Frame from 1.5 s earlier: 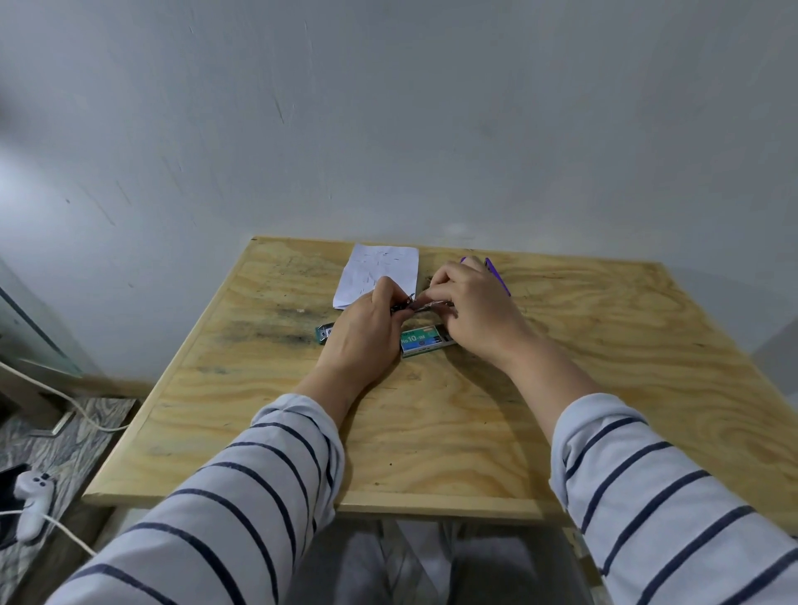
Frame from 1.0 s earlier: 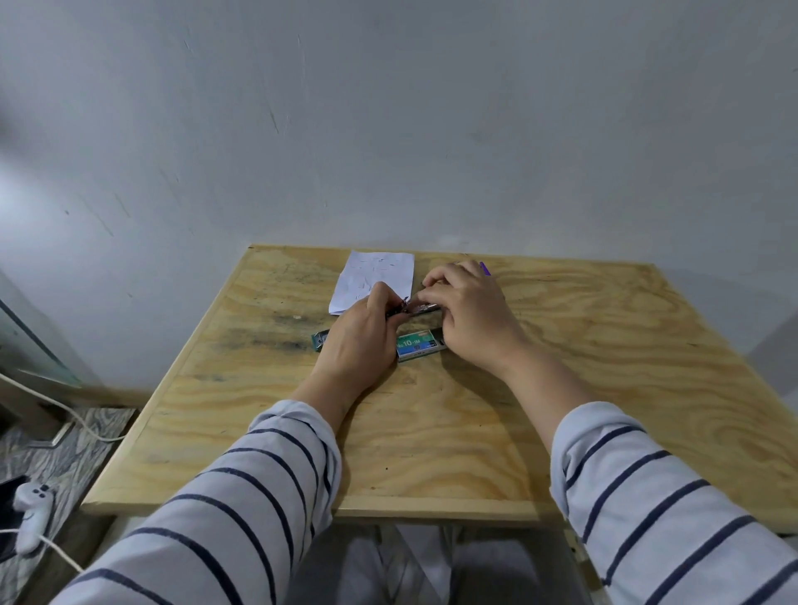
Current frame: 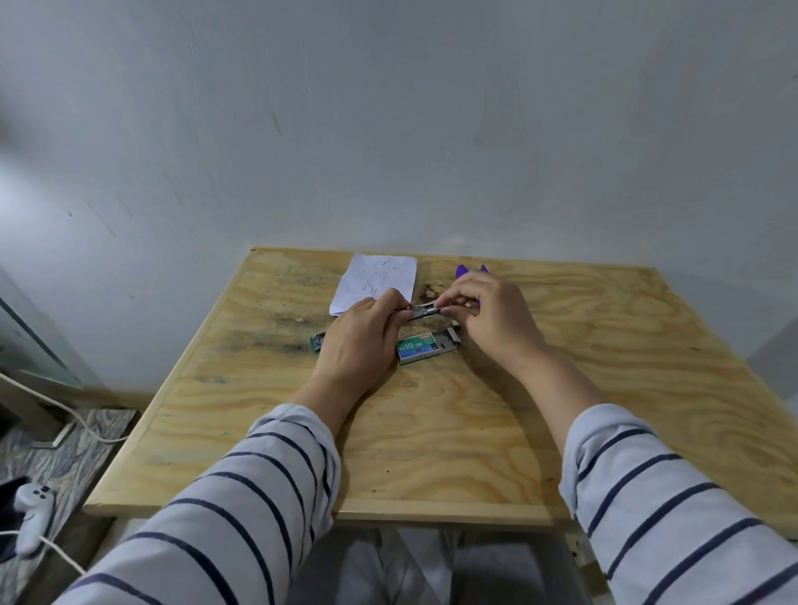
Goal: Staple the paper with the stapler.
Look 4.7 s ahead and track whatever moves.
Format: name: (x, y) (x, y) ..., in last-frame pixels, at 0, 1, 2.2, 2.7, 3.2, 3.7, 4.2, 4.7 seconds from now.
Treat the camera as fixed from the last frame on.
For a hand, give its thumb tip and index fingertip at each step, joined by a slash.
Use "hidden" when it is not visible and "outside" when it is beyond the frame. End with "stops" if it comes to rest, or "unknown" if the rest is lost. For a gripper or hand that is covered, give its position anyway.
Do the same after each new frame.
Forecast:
green metal stapler: (414, 313) (421, 302) (426, 264) (441, 245) (463, 269) (449, 272) (459, 263) (461, 268)
folded white paper: (375, 279) (375, 279) (375, 279) (375, 279) (375, 279) (389, 240) (400, 164) (408, 148)
left hand: (403, 308)/(400, 313) (418, 295)/(421, 298) (412, 269)/(364, 193) (445, 281)/(421, 245) (368, 272)/(351, 252) (380, 288)/(366, 250) (388, 232)/(373, 192) (383, 228)/(383, 192)
right hand: (440, 311)/(435, 303) (445, 307)/(440, 285) (487, 255)/(492, 234) (430, 241)/(435, 234) (469, 237)/(461, 243) (455, 241)/(446, 242) (425, 246)/(433, 228) (431, 232)/(426, 236)

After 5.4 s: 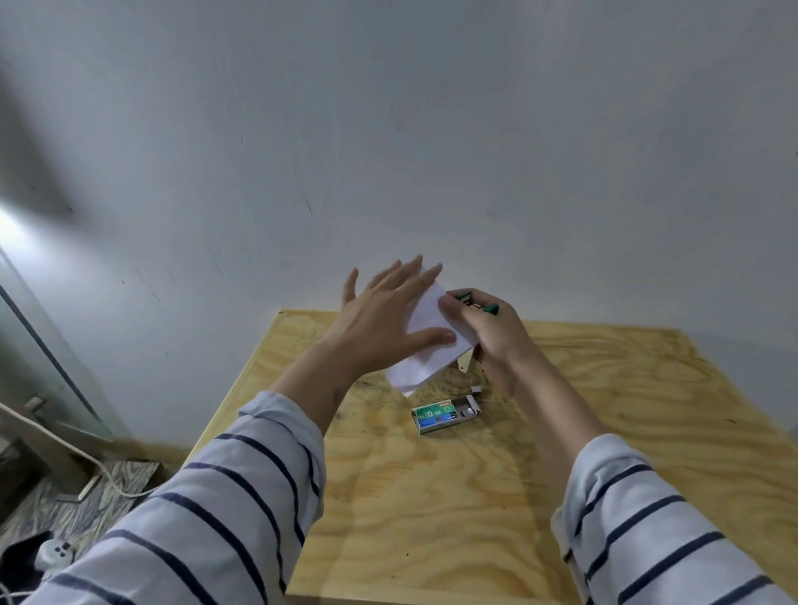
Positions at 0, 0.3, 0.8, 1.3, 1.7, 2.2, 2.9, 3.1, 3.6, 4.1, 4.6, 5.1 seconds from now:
green metal stapler: (475, 324) (482, 309) (480, 314) (436, 338) (432, 322) (436, 309) (438, 317) (433, 312) (439, 318) (428, 330) (469, 306) (449, 336)
folded white paper: (426, 337) (427, 337) (417, 321) (385, 277) (383, 274) (383, 269) (383, 278) (393, 284) (405, 314) (399, 337) (405, 306) (400, 348)
left hand: (457, 333)/(439, 261) (444, 325)/(429, 324) (423, 324)/(401, 295) (397, 282)/(360, 261) (400, 287)/(346, 258) (402, 287)/(346, 248) (402, 297)/(352, 264) (408, 300)/(360, 268) (410, 285)/(388, 264) (421, 304)/(411, 310) (388, 305)/(390, 287) (392, 357)/(389, 336)
right hand: (439, 299)/(434, 303) (444, 293)/(443, 292) (451, 292)/(458, 291) (423, 315)/(430, 307) (425, 303)/(407, 313) (431, 294)/(416, 295) (434, 305)/(417, 314) (426, 301)/(411, 307) (431, 315)/(427, 316) (422, 327)/(425, 330) (470, 316)/(463, 314) (447, 338)/(464, 337)

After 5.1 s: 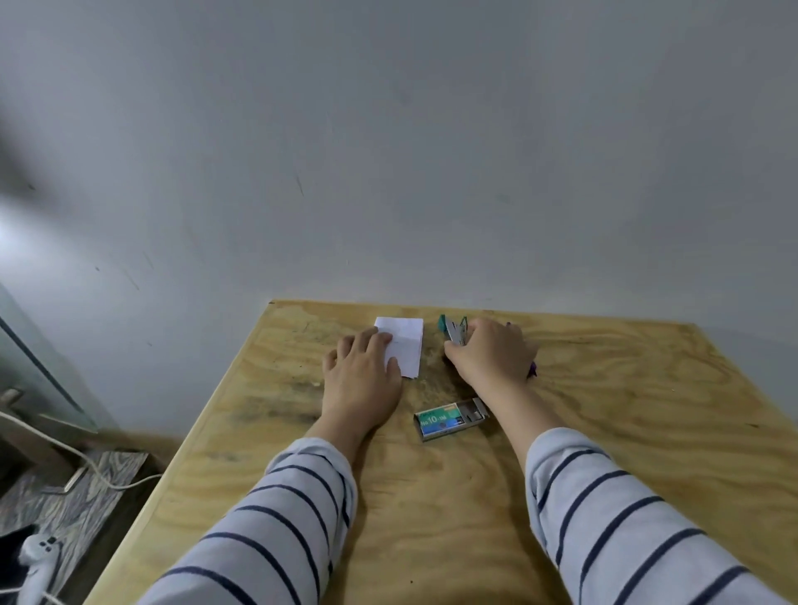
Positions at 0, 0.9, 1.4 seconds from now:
green metal stapler: (454, 333) (456, 351) (456, 351)
left hand: (392, 355)/(388, 331) (459, 430)/(442, 389) (454, 422)/(451, 394)
right hand: (451, 335)/(469, 333) (494, 413)/(479, 400) (481, 418)/(465, 395)

